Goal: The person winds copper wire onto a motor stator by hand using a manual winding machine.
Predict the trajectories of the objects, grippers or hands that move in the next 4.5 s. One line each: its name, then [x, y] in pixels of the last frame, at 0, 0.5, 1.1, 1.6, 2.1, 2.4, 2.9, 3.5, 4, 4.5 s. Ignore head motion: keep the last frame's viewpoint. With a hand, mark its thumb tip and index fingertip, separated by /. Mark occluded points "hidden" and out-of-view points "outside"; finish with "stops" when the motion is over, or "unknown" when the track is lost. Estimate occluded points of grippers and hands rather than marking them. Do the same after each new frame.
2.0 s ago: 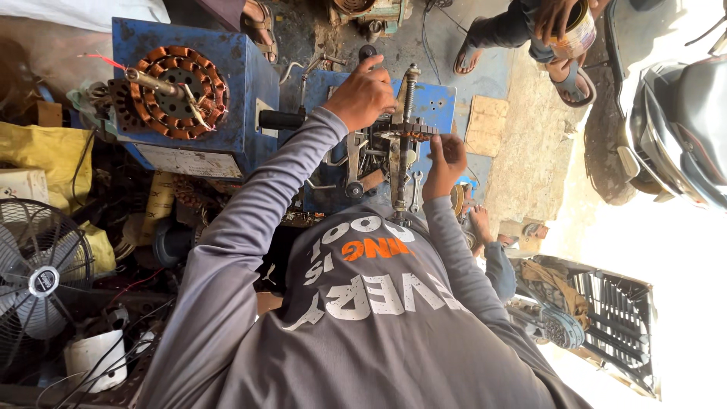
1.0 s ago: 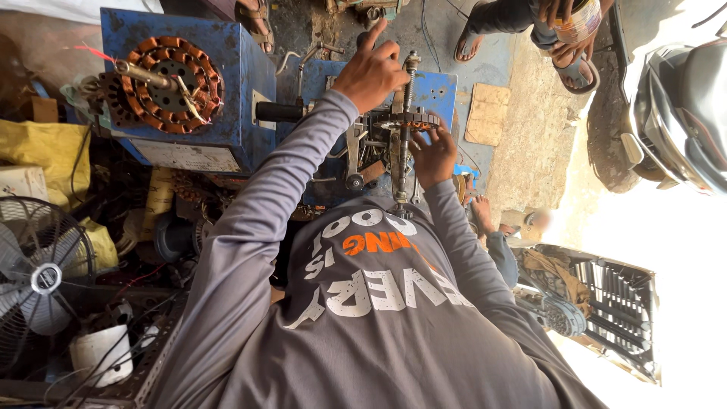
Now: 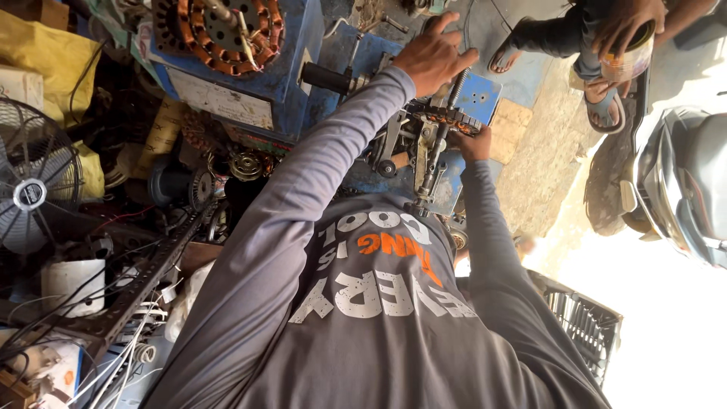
copper-wound stator on a steel shaft: [446, 117] [433, 111] [434, 113] [438, 109] [436, 115] [435, 114] [435, 111] [434, 110] [439, 112] [439, 114]
metal guide bar with two black knobs: [398, 117] [395, 120] [405, 114] [411, 98] stops
left hand: [448, 57]/[468, 55] [444, 62]/[463, 57] [457, 71]/[469, 68] [102, 90]/[64, 64] [101, 23]/[113, 3] [135, 42]/[133, 48] [269, 151]/[286, 148] [286, 146]/[290, 148] [184, 120]/[182, 110] [152, 32]/[168, 20]
right hand: [449, 126]/[458, 117] [462, 108]/[448, 105] [450, 108]/[439, 105] [483, 73]/[461, 89] [474, 75]/[452, 89] [473, 76]/[452, 88] [470, 75]/[451, 86] [469, 73]/[453, 84] [454, 80]/[447, 81] [451, 78]/[444, 81]

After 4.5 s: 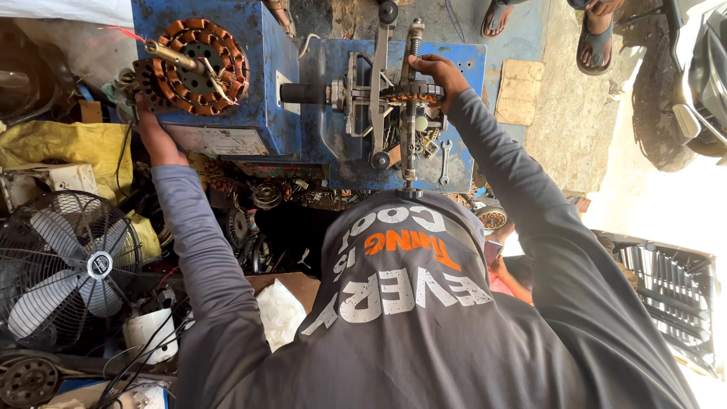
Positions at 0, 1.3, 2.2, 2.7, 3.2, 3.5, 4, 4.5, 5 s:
right hand: [411, 56]/[409, 61] [414, 54]/[418, 49] [417, 57]/[414, 49] [414, 54]/[412, 49] [418, 55]/[419, 49] [418, 57]/[422, 50] [417, 52]/[421, 47] [418, 56]/[419, 49] [414, 53]/[412, 51]

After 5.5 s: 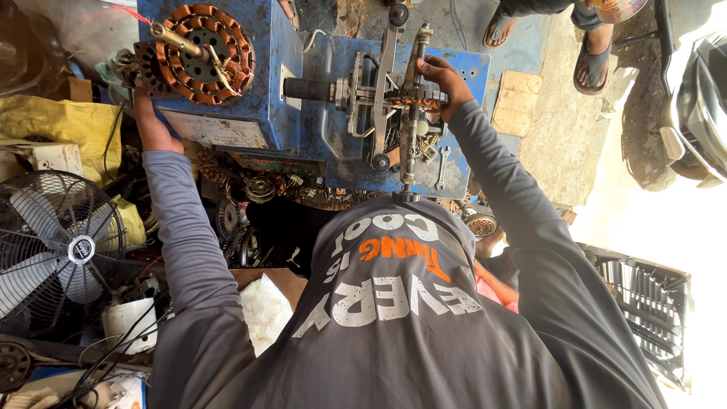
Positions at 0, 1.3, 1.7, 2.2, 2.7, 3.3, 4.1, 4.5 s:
left hand: [137, 86]/[150, 70] [138, 87]/[152, 71] [138, 88]/[152, 72] [138, 88]/[151, 72] [139, 88]/[152, 74] [142, 90]/[154, 78] [158, 87]/[174, 78] [155, 87]/[170, 77]

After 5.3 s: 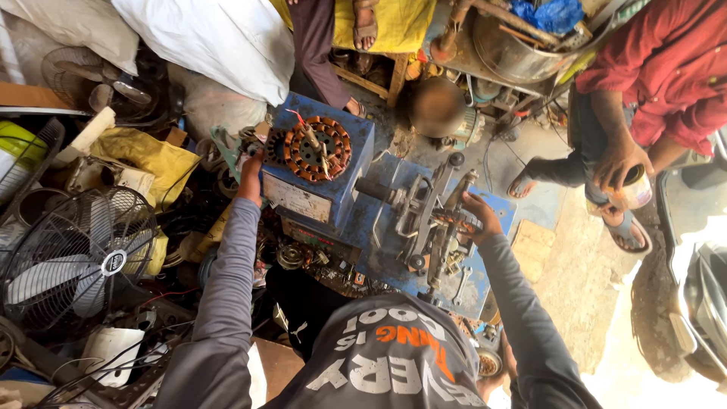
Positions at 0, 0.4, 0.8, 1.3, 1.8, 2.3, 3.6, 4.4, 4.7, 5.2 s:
copper-wound stator on a steel shaft: [457, 222] [451, 223] [450, 224] [450, 223] [450, 223] [452, 225] [454, 228] [458, 224] [468, 225] [472, 223]
left hand: [260, 152]/[271, 152] [248, 153]/[258, 150] [248, 153]/[263, 151] [246, 153]/[259, 148] [246, 154]/[256, 149] [249, 153]/[263, 149] [245, 156]/[253, 149] [246, 165]/[241, 159] [346, 206]/[346, 203] [455, 197]/[455, 200]
right hand: [470, 199]/[466, 196] [466, 202]/[463, 198] [464, 197]/[462, 195] [465, 196]/[463, 195] [464, 197]/[462, 195] [465, 197]/[463, 195] [466, 202]/[466, 200] [438, 236]/[461, 223] [469, 241]/[496, 224] [481, 231]/[487, 219]

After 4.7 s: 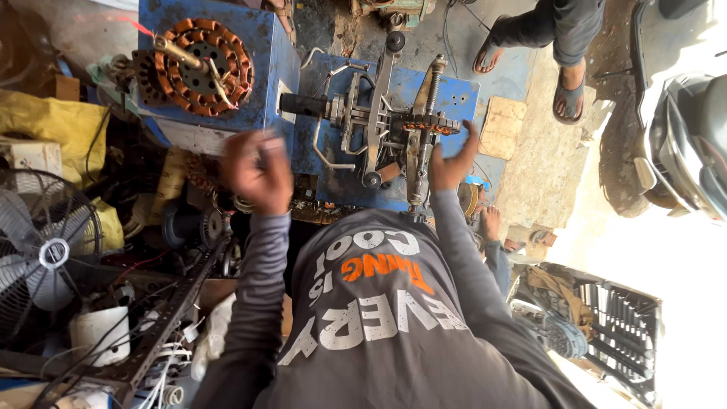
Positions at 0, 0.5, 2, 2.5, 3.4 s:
left hand: [271, 139]/[272, 135] [408, 96]/[409, 99] [404, 148]/[415, 134] [407, 169]/[411, 162] [419, 99]/[411, 88]
right hand: [433, 144]/[460, 117] [445, 130]/[451, 114] [451, 111]/[433, 117] [432, 138]/[437, 127] [416, 156]/[427, 131]

